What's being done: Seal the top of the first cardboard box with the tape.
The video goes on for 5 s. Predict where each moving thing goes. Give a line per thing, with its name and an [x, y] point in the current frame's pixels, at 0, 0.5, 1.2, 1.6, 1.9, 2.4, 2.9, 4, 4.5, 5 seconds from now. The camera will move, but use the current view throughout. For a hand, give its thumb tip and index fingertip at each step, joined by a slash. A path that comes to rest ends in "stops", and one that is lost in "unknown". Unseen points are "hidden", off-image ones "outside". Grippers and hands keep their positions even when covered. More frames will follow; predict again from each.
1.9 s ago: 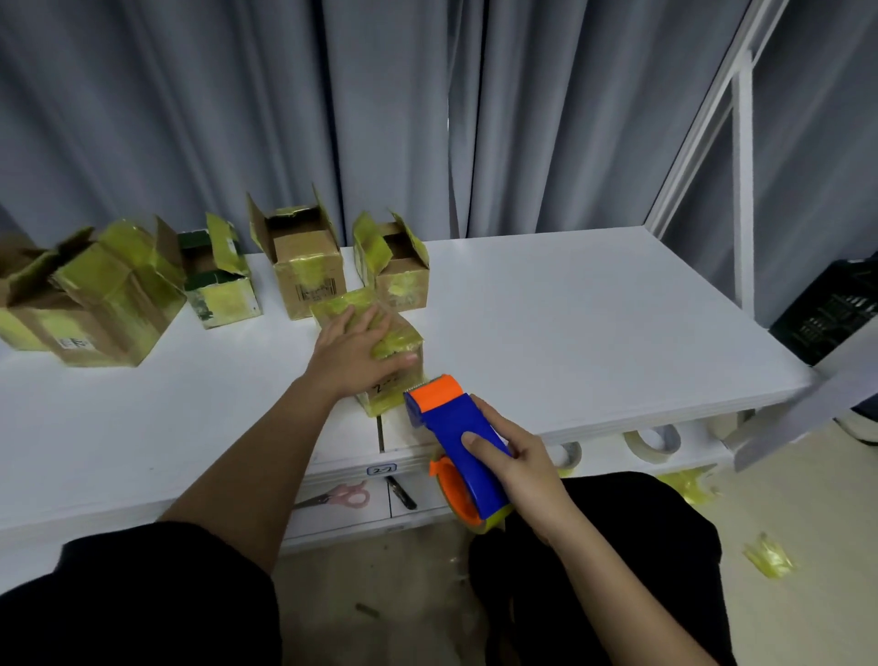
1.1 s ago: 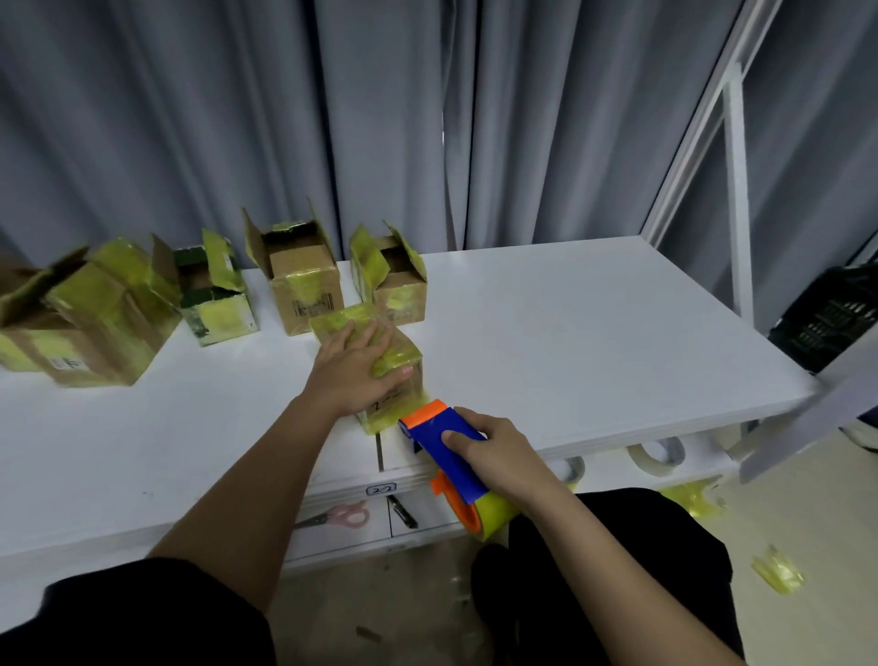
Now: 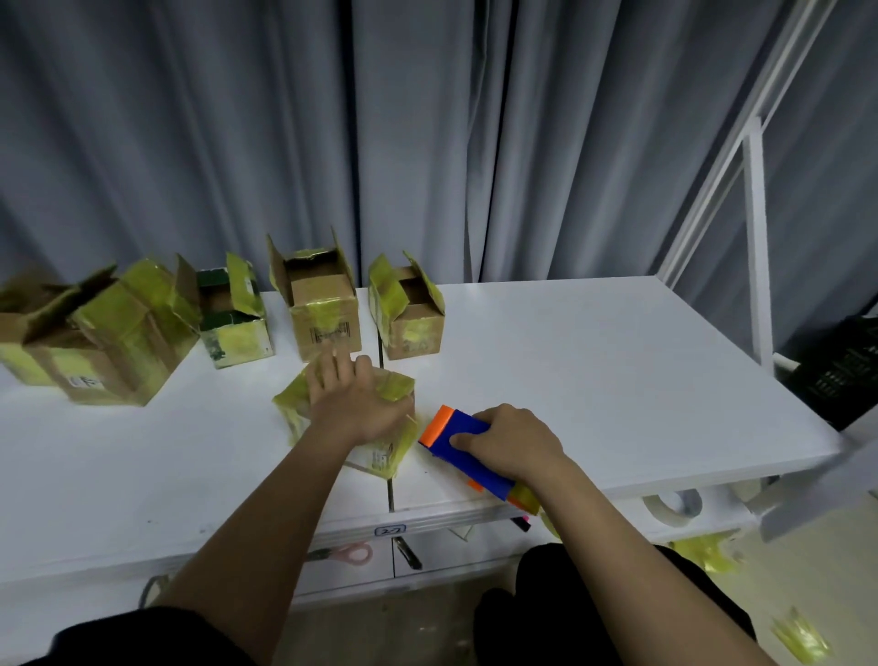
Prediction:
blue and orange tape dispenser: [475, 456] [503, 401] [503, 411] stops
left hand: [414, 390]/[368, 358] [410, 390]/[364, 360] [412, 390]/[365, 363] [382, 366]/[365, 361] [378, 367]/[363, 360] [382, 367]/[365, 360] [381, 367]/[369, 362] [381, 367]/[368, 362] [336, 360]/[309, 333] [318, 393]/[294, 374]
right hand: [455, 434]/[465, 433] [489, 387]/[499, 356] [429, 411]/[427, 393] [433, 414]/[446, 403] [450, 396]/[465, 384] [423, 435]/[442, 431] [417, 436]/[427, 426] [415, 419]/[392, 412] [378, 401]/[397, 374] [456, 405]/[479, 390]

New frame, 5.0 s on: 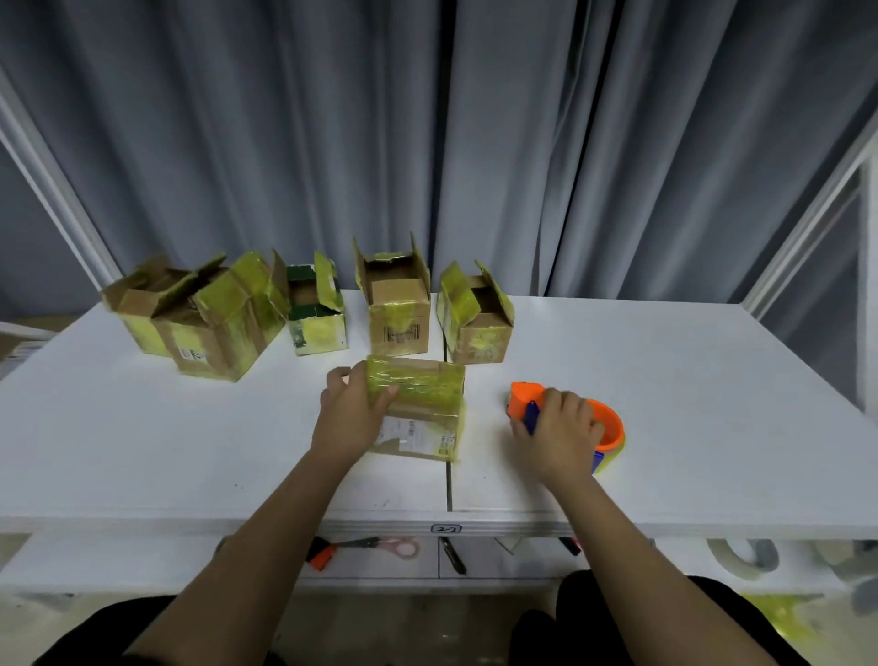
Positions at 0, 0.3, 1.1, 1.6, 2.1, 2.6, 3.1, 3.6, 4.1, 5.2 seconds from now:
small closed cardboard box with yellow tape: [410, 406] [407, 406] [435, 401] stops
blue and orange tape dispenser: [567, 427] [567, 421] [525, 390] [511, 438] [522, 448] [556, 412] [541, 415] [530, 406] [514, 383] [506, 384]
left hand: [392, 388]/[371, 368] [476, 420]/[426, 421] [457, 380]/[475, 341] [452, 356]/[456, 368] [393, 324]/[392, 336] [398, 338]/[404, 347] [405, 348]/[412, 356] [392, 375]/[397, 380] [394, 381]/[390, 397] [401, 396]/[399, 421]
right hand: [521, 416]/[545, 404] [550, 422]/[571, 395] [545, 406]/[534, 359] [521, 433]/[515, 398] [506, 497]/[520, 425] [550, 410]/[560, 386] [532, 407]/[550, 384] [513, 394]/[539, 376] [482, 367]/[519, 355] [474, 368]/[508, 360]

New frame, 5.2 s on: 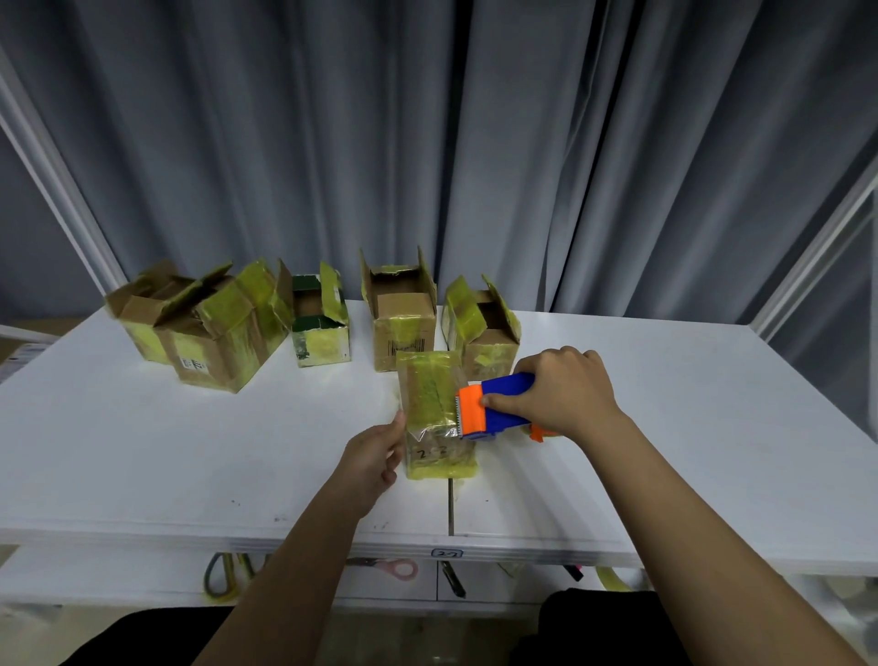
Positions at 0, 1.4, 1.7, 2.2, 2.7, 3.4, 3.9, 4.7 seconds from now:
blue and orange tape dispenser: [513, 406] [534, 422] [536, 428] [575, 442] [574, 452] [534, 446] [537, 439] [558, 446]
left hand: [404, 414]/[402, 441] [464, 430]/[452, 376] [446, 435]/[455, 385] [436, 437]/[442, 388] [432, 430]/[445, 388] [468, 414]/[445, 379] [463, 411]/[450, 374] [436, 400]/[446, 379]
right hand: [480, 390]/[515, 381] [515, 394]/[520, 393] [516, 394]/[522, 393] [544, 409]/[548, 406] [543, 421]/[546, 414] [497, 416]/[518, 412] [498, 405]/[510, 418] [541, 440]/[540, 432]

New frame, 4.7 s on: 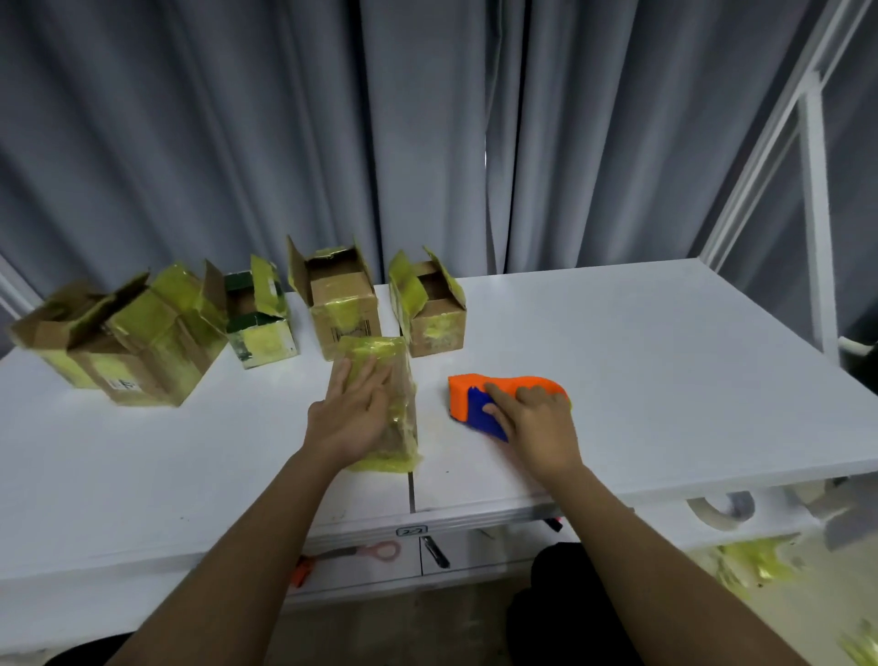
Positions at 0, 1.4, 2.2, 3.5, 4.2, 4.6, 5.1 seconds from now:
small closed cardboard box with yellow tape: [377, 404] [354, 413] [350, 417] [353, 406] [347, 409] [347, 415] [332, 416]
left hand: [376, 380]/[387, 356] [359, 403]/[367, 400] [336, 421]/[323, 421] [331, 419]/[319, 430] [326, 412]/[322, 424] [386, 406]/[345, 380] [304, 490]/[325, 421]
right hand: [490, 403]/[492, 394] [409, 438]/[416, 426] [381, 410]/[392, 404] [397, 426]/[395, 407] [393, 437]/[388, 417] [455, 403]/[439, 391] [481, 413]/[489, 373]

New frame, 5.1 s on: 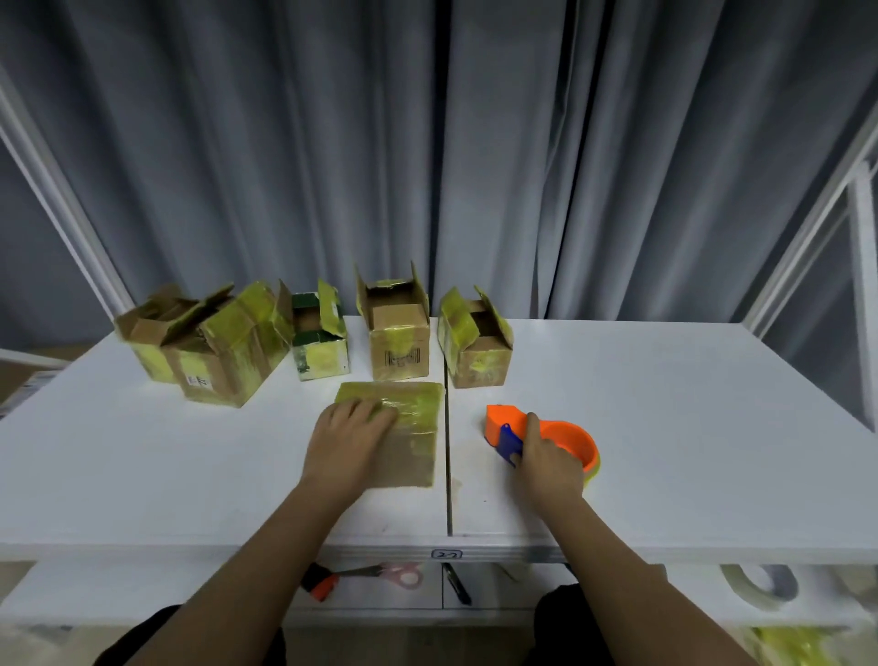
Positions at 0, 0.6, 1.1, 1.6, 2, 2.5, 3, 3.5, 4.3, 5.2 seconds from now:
small closed cardboard box with yellow tape: [388, 433] [405, 424] stops
blue and orange tape dispenser: [542, 444] [505, 406] [485, 399] [463, 423] [455, 436] [494, 421] [485, 408] [479, 394] [477, 392] [482, 402]
left hand: [352, 499]/[378, 436] [422, 442]/[403, 407] [415, 366]/[425, 345] [404, 363]/[409, 373] [393, 376]/[394, 387] [345, 376]/[351, 382] [346, 394]/[350, 400] [349, 402]/[354, 408] [353, 421]/[361, 423] [371, 420]/[376, 454]
right hand: [522, 449]/[532, 411] [509, 417]/[496, 376] [499, 407]/[486, 367] [465, 429]/[465, 389] [458, 443]/[454, 399] [493, 418]/[500, 396] [460, 390]/[470, 373] [454, 376]/[465, 357] [451, 370]/[461, 356] [459, 376]/[468, 366]

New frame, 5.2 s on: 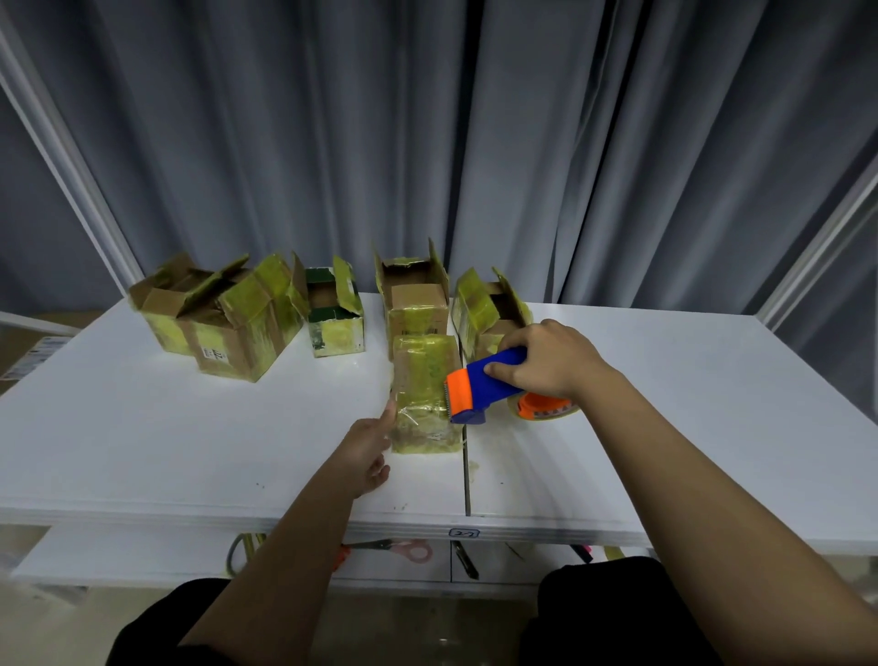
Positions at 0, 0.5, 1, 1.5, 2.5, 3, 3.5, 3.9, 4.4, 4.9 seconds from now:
blue and orange tape dispenser: [508, 387] [519, 389] [553, 403] [571, 408] [565, 438] [568, 455] [560, 451] [522, 445] [581, 430] [566, 433]
left hand: [393, 400]/[396, 434] [443, 376]/[437, 353] [447, 386]/[443, 360] [449, 390]/[447, 362] [455, 388]/[450, 381] [472, 388]/[445, 379] [488, 413]/[447, 384] [477, 407]/[452, 376] [474, 414]/[451, 385] [452, 380]/[455, 373]
right hand: [487, 361]/[495, 351] [493, 363]/[501, 361] [527, 374]/[533, 379] [555, 378]/[562, 383] [551, 410]/[552, 402] [557, 430]/[556, 422] [539, 430]/[545, 421] [506, 422]/[529, 427] [566, 420]/[576, 406] [535, 418]/[524, 395]

